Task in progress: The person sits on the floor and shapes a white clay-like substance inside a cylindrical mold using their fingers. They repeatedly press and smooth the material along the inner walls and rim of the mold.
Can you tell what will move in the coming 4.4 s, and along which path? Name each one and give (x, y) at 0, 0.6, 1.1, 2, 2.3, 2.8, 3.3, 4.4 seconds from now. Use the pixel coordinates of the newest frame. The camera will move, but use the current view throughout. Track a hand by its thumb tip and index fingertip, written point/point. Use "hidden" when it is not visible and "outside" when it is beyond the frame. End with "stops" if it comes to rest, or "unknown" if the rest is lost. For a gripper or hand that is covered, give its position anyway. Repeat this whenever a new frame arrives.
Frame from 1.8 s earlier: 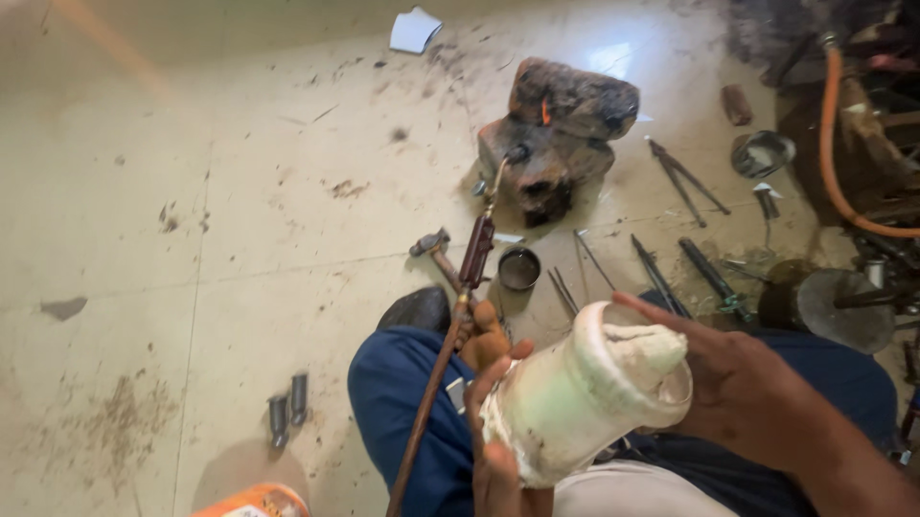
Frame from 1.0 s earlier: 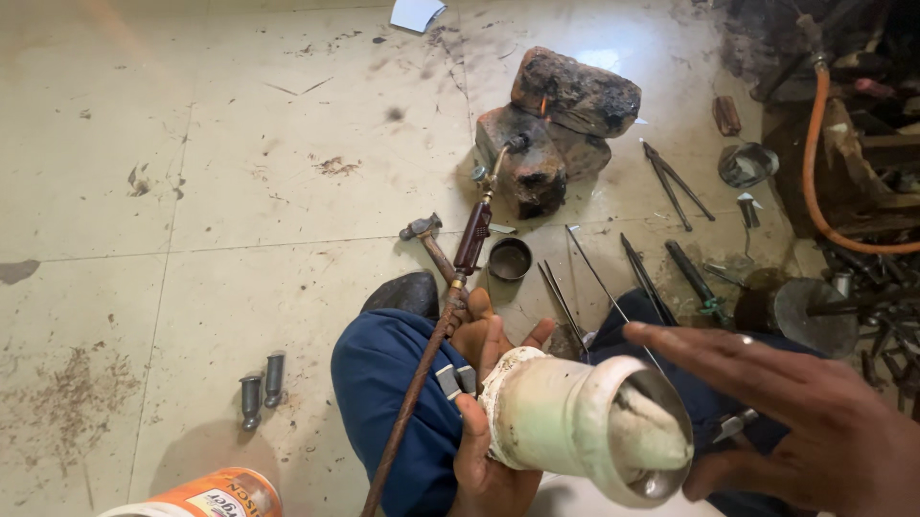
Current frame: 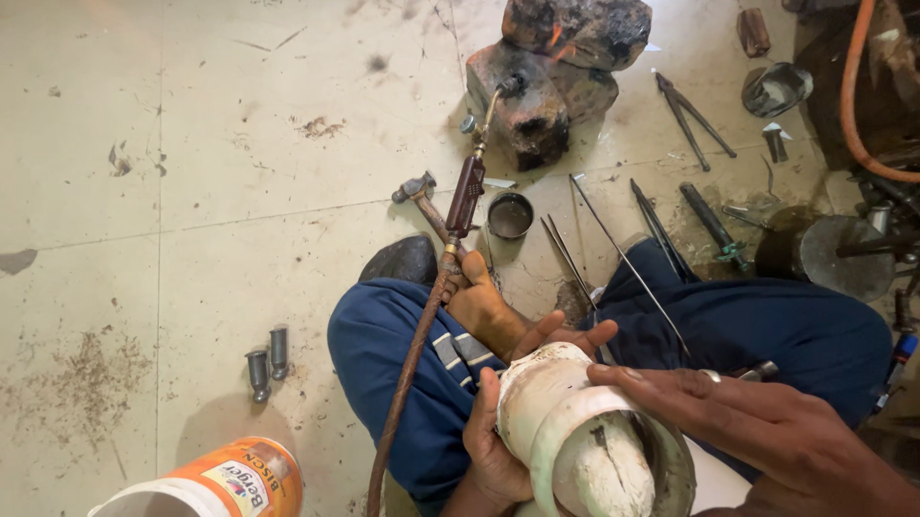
silvery-white cylindrical mold: (571, 416) (578, 422) (580, 438) (607, 433) (605, 425) (598, 409) (586, 410) (591, 412)
white clay-like pointed core: (604, 467) (607, 484) (593, 506) (650, 496) (643, 485) (639, 450) (630, 435) (644, 436)
left hand: (478, 363)/(556, 315) (481, 365)/(568, 317) (481, 367)/(571, 326) (500, 357)/(598, 323) (503, 350)/(602, 321) (505, 343)/(600, 323) (504, 347)/(592, 335) (506, 355)/(582, 337)
right hand: (676, 514)/(632, 373) outside/(664, 358) (645, 492)/(617, 394) (657, 470)/(637, 391) (661, 456)/(642, 384) (655, 450)/(639, 380) (660, 449)/(646, 373) (674, 466)/(667, 361)

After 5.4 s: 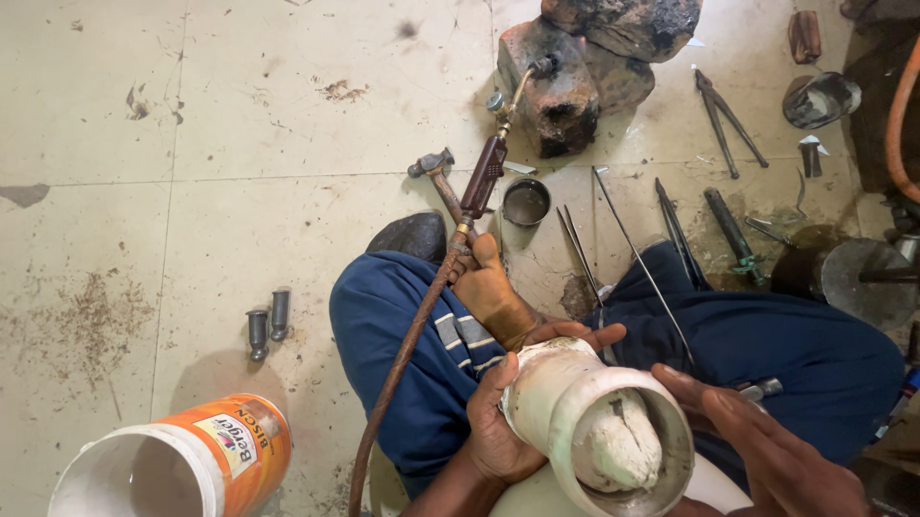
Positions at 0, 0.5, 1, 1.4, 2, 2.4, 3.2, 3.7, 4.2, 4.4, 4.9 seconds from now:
silvery-white cylindrical mold: (578, 411) (569, 405) (567, 394) (566, 406) (573, 415) (571, 407) (563, 401) (562, 402) (570, 397) (578, 395) (586, 379)
white clay-like pointed core: (618, 447) (611, 416) (612, 407) (600, 434) (607, 471) (603, 465) (609, 423) (610, 422) (623, 401) (635, 397) (651, 367)
left hand: (503, 350)/(579, 329) (505, 346)/(581, 328) (508, 342)/(582, 325) (503, 350)/(578, 323) (503, 368)/(578, 322) (503, 364)/(579, 323) (506, 347)/(576, 318) (505, 349)/(576, 323) (508, 351)/(573, 327) (512, 351)/(570, 325) (511, 339)/(563, 309)
right hand: (671, 507)/(701, 387) (655, 468)/(689, 360) (656, 460)/(696, 347) (647, 488)/(689, 377) (688, 499)/(706, 395) (689, 505)/(682, 396) (663, 480)/(695, 358) (661, 473)/(696, 355) (669, 459)/(705, 336) (674, 453)/(707, 330) (683, 433)/(731, 308)

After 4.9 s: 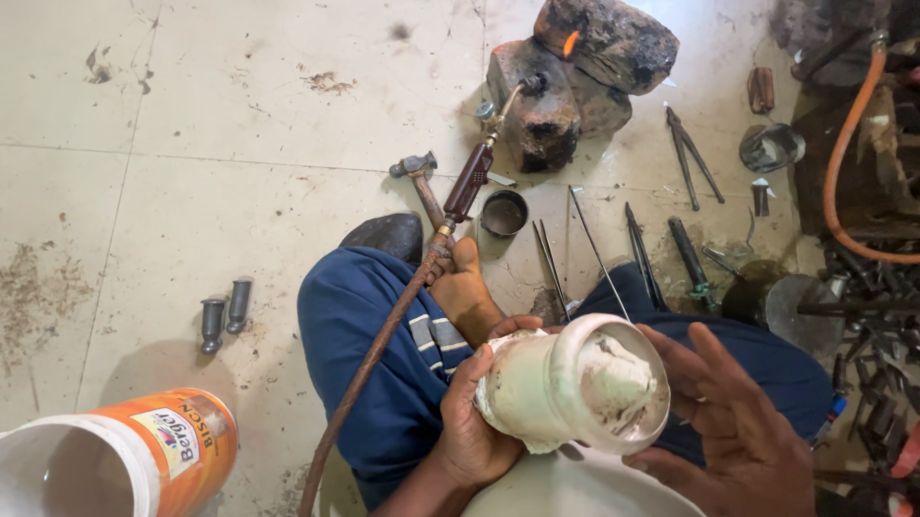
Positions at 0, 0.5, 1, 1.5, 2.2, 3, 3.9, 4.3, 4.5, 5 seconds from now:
silvery-white cylindrical mold: (553, 388) (576, 353) (603, 360) (607, 368) (622, 402) (625, 401) (586, 389) (571, 374) (573, 375) (548, 377)
white clay-like pointed core: (615, 379) (649, 333) (686, 345) (690, 359) (522, 387) (546, 398) (674, 399) (621, 368) (621, 373) (550, 366)
left hand: (483, 344)/(534, 319) (490, 332)/(522, 303) (523, 345)/(535, 313) (513, 340)/(539, 313) (510, 399)/(508, 292) (524, 369)/(518, 314) (509, 326)/(542, 311) (506, 311)/(568, 312) (505, 304)/(576, 310) (473, 300)/(590, 333)
right hand: (642, 444)/(692, 326) (698, 410)/(723, 285) (700, 396)/(692, 281) (698, 401)/(687, 304) (739, 469)/(710, 421) (715, 447)/(700, 364) (665, 452)/(652, 338) (665, 447)/(626, 299) (668, 440)/(623, 306) (596, 449)/(564, 296)

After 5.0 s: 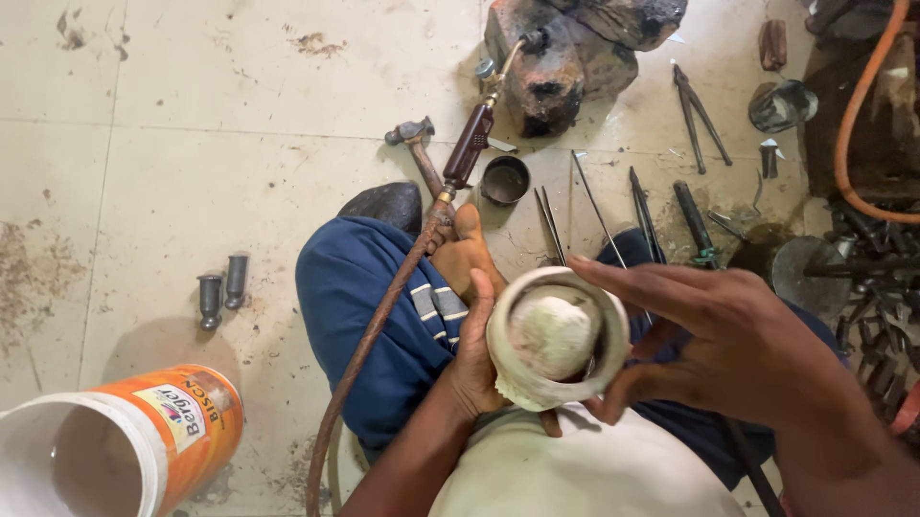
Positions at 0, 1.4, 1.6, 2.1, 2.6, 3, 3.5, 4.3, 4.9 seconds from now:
silvery-white cylindrical mold: (553, 345) (470, 300) (530, 276) (580, 274) (581, 307) (535, 325) (528, 329) (519, 320) (521, 324)
white clay-like pointed core: (555, 335) (474, 291) (568, 256) (680, 262) (659, 321) (571, 348) (565, 351) (555, 331) (566, 365)
left hand: (475, 270)/(594, 300) (383, 276)/(500, 242) (405, 260)/(506, 227) (446, 264)/(511, 214) (456, 270)/(509, 208) (443, 262)/(529, 217) (447, 267)/(533, 228) (439, 275)/(513, 236) (430, 279)/(510, 226)
right hand: (603, 414)/(570, 262) (599, 389)/(591, 272) (643, 351)/(657, 209) (700, 290)/(682, 213) (682, 362)/(678, 255) (620, 421)/(646, 276) (618, 417)/(640, 279) (612, 396)/(608, 259) (613, 420)/(617, 293)

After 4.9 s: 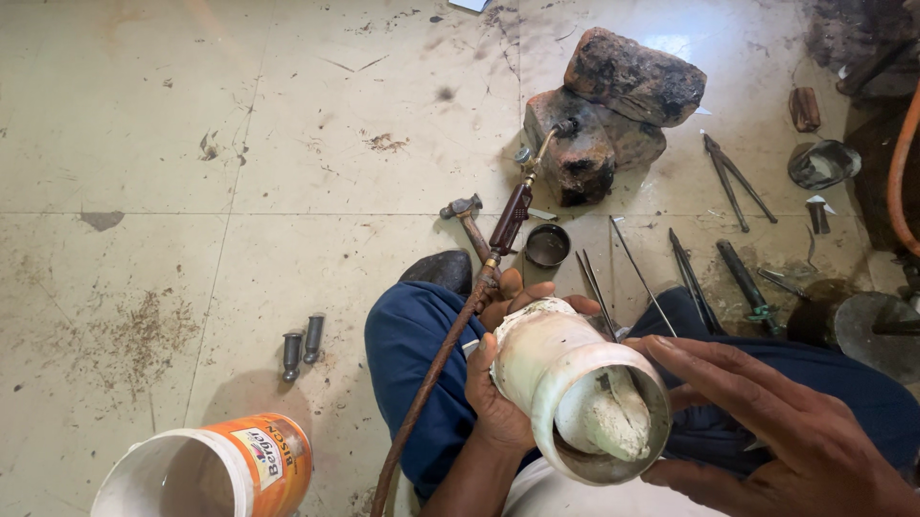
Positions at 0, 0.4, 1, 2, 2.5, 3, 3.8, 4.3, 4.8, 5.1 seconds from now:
silvery-white cylindrical mold: (563, 376) (559, 373) (582, 339) (626, 336) (656, 357) (641, 344) (602, 330) (584, 327) (595, 331) (611, 344)
white clay-like pointed core: (608, 416) (607, 386) (634, 317) (708, 292) (756, 323) (713, 289) (636, 254) (601, 243) (620, 258) (659, 285)
left hand: (478, 334)/(550, 286) (488, 332)/(550, 293) (504, 323)/(555, 299) (622, 411)/(553, 313) (650, 450)/(584, 326) (616, 440)/(604, 343) (567, 377)/(627, 366) (537, 364)/(620, 377) (558, 385)/(620, 384) (594, 415)/(616, 372)
right hand: (663, 479)/(656, 347) (658, 455)/(649, 319) (631, 397)/(623, 252) (657, 362)/(653, 250) (702, 403)/(696, 258) (661, 411)/(666, 308) (630, 414)/(621, 325) (643, 420)/(621, 325) (653, 401)/(634, 289) (635, 397)/(665, 264)

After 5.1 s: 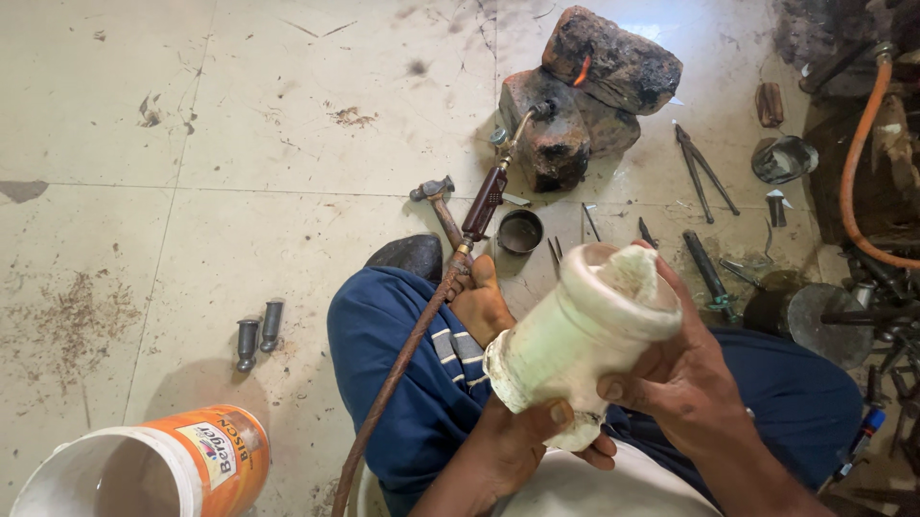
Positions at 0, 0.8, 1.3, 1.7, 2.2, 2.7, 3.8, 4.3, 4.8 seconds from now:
silvery-white cylindrical mold: (582, 333) (815, 302) (634, 367) (634, 368) (612, 295) (640, 301) (591, 318) (539, 272) (540, 282)
white clay-like pointed core: (631, 274) (601, 368) (727, 332) (723, 344) (668, 234) (734, 242) (613, 242) (545, 202) (548, 214)
left hand: (564, 405)/(585, 361) (595, 455)/(562, 332) (602, 478)/(567, 329) (589, 486)/(563, 321) (638, 426)/(539, 275) (606, 429)/(514, 272) (621, 403)/(514, 275) (576, 355)/(492, 281) (574, 366)/(493, 285)
right hand: (606, 387)/(637, 253) (805, 359)/(840, 265) (647, 426)/(675, 281) (664, 444)/(697, 271) (681, 406)/(739, 276) (682, 326)/(789, 207) (657, 353)/(686, 205) (644, 334)/(639, 264) (618, 348)/(607, 269)

